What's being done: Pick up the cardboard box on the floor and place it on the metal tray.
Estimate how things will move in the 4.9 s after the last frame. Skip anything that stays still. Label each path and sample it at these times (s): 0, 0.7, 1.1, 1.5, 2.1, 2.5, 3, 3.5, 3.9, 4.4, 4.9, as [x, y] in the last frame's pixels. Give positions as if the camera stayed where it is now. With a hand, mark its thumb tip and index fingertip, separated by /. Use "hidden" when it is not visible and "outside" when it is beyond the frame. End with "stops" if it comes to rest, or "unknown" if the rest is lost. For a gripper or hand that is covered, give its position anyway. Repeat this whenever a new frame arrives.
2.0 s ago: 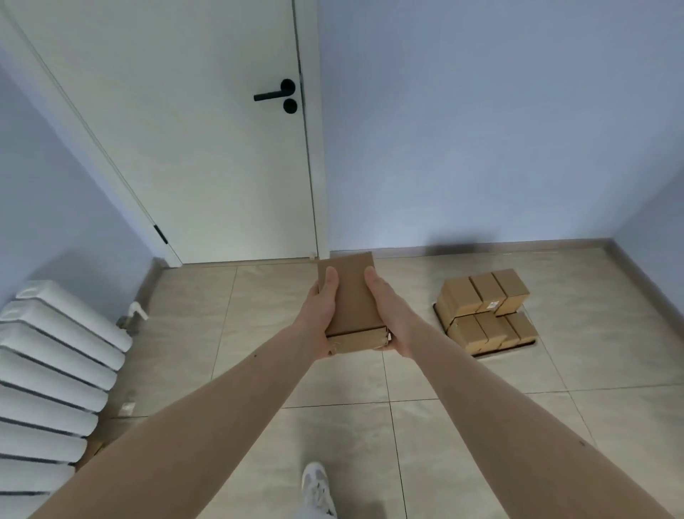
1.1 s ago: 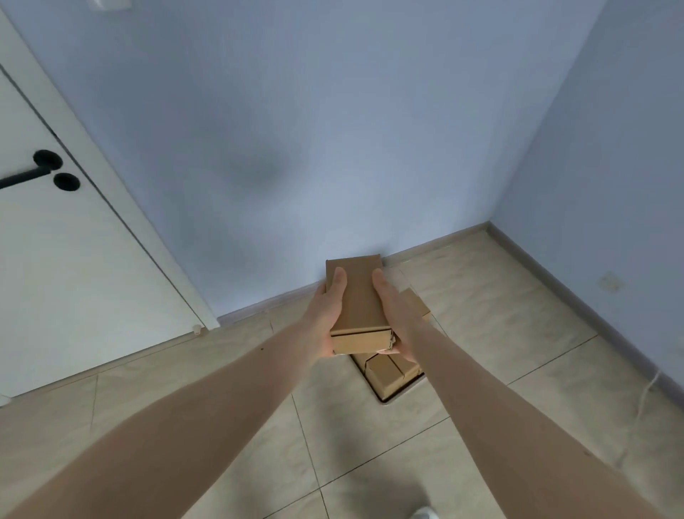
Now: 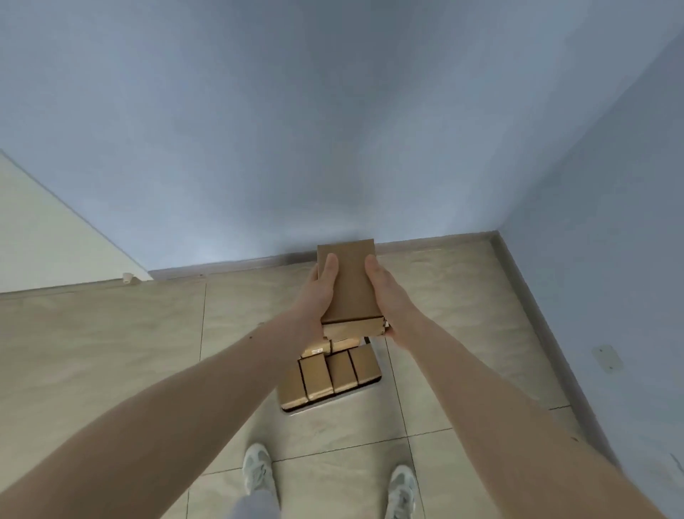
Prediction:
small brown cardboard box: [349, 289] [376, 363] [362, 382] [352, 379] [349, 378] [350, 377] [345, 377] [344, 375] [345, 376] [346, 383] hidden
left hand: [336, 255]/[339, 267] [377, 349]/[367, 350] [362, 372]/[353, 375] [353, 377]/[341, 371] [346, 381]/[325, 373] [345, 382]/[325, 375] [345, 384]/[327, 376] [344, 382]/[326, 376] [339, 381]/[323, 377] [325, 388]/[317, 387] [248, 394]/[240, 396]
right hand: [367, 255]/[358, 267] [383, 342]/[378, 358] [369, 369]/[362, 375] [360, 369]/[359, 374] [358, 370]/[357, 373] [358, 369]/[359, 371] [353, 373]/[355, 368] [353, 371]/[356, 365] [357, 370]/[362, 364] [353, 377]/[358, 369] [289, 362]/[295, 349]

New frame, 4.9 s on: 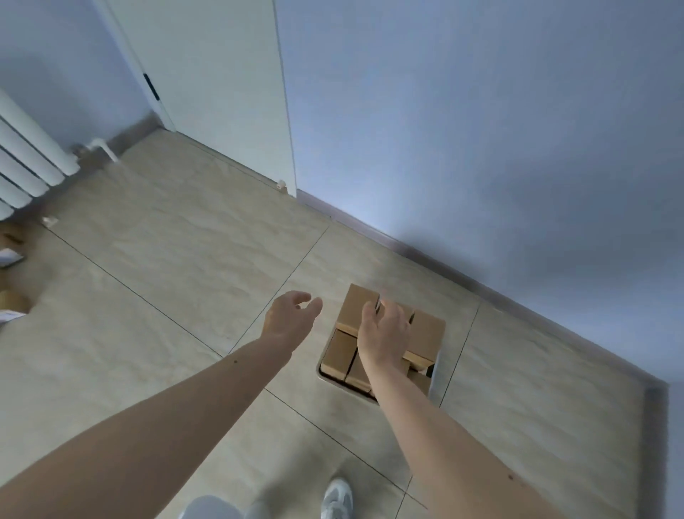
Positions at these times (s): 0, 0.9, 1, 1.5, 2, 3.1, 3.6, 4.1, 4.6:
left hand: [320, 296]/[312, 293] outside outside outside outside outside outside outside outside
right hand: [372, 300]/[383, 294] outside outside outside outside outside outside outside outside

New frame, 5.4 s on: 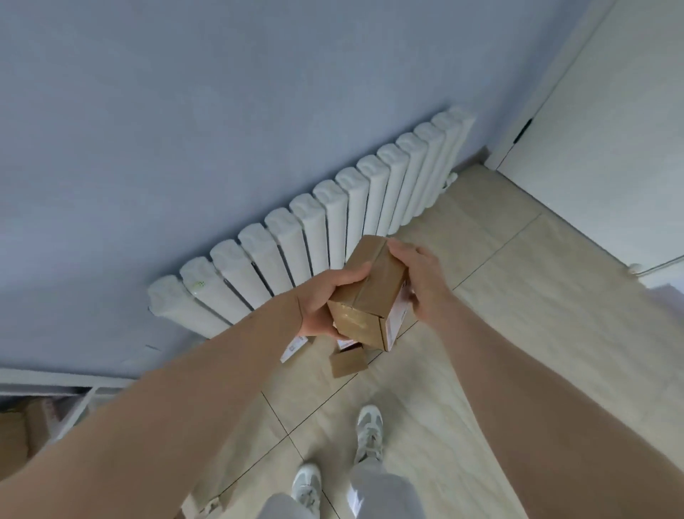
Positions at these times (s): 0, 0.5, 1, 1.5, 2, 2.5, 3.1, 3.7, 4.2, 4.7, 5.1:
taped cardboard box with shipping label: [371, 293] [548, 327] outside outside outside outside outside outside outside outside outside
left hand: [375, 269]/[378, 290] [600, 315]/[581, 304] outside outside outside outside unknown
right hand: [385, 244]/[389, 255] [633, 285]/[600, 295] outside outside outside unknown

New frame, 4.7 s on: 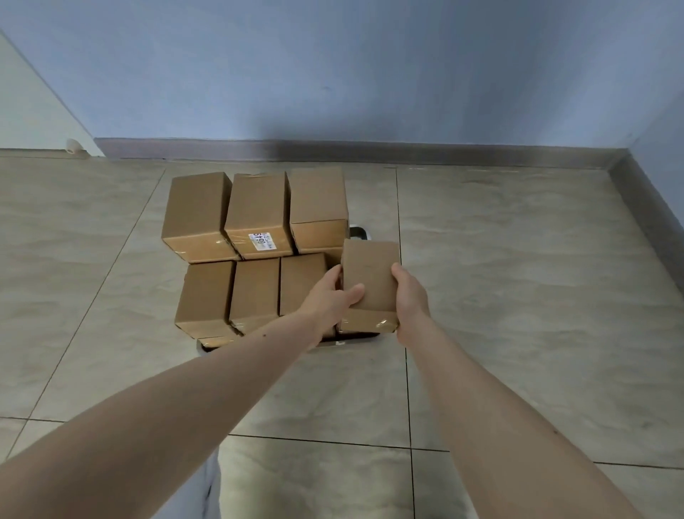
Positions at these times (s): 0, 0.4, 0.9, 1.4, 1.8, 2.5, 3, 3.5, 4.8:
taped cardboard box with shipping label: [370, 285] [360, 291] [358, 293] [353, 294] [352, 292] stops
left hand: [363, 284]/[355, 267] [353, 286]/[339, 273] [349, 294]/[328, 268] [346, 298]/[325, 266] [347, 299]/[329, 267] [314, 275]/[289, 247] [262, 247]/[243, 189] [269, 245]/[256, 197] [268, 241]/[254, 198]
right hand: [393, 266]/[378, 276] [374, 276]/[370, 283] [370, 280]/[371, 283] [370, 280]/[373, 280] [370, 276]/[371, 276] [349, 239]/[373, 235] [325, 203]/[359, 201] [334, 209]/[350, 211] [332, 208]/[354, 211]

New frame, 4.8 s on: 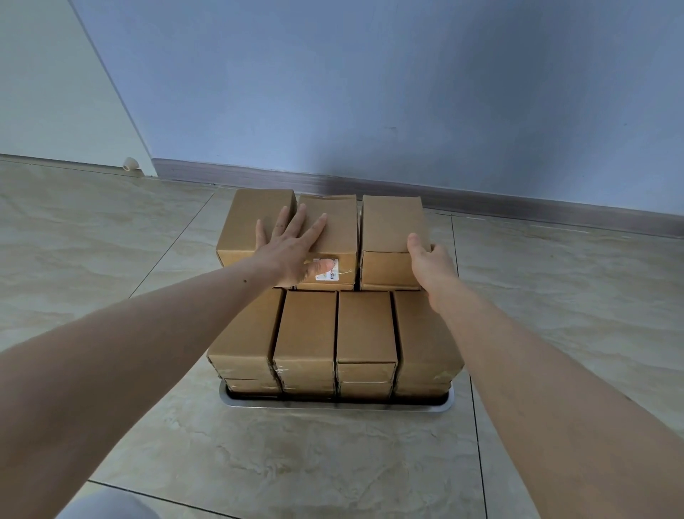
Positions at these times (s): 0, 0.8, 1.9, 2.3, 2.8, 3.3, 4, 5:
left hand: [333, 262]/[323, 213] [325, 236]/[299, 197] unknown
right hand: [415, 232]/[434, 241] [408, 207]/[435, 212] unknown

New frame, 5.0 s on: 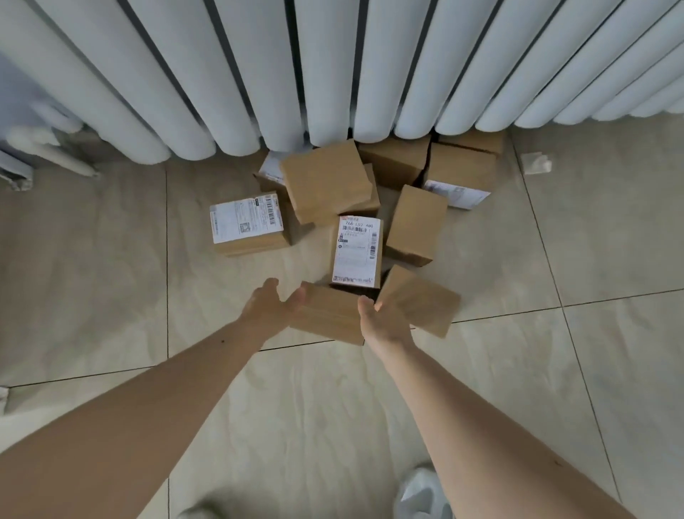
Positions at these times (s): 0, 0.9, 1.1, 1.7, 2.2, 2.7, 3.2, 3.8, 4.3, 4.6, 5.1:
taped brown cardboard box: [329, 312] [330, 336] [342, 333] [608, 262] hidden hidden hidden hidden hidden hidden hidden
left hand: [303, 285]/[275, 277] [307, 282]/[292, 300] [318, 278]/[296, 300] unknown
right hand: [367, 297]/[366, 314] [355, 291]/[378, 321] [365, 288]/[386, 301] outside unknown

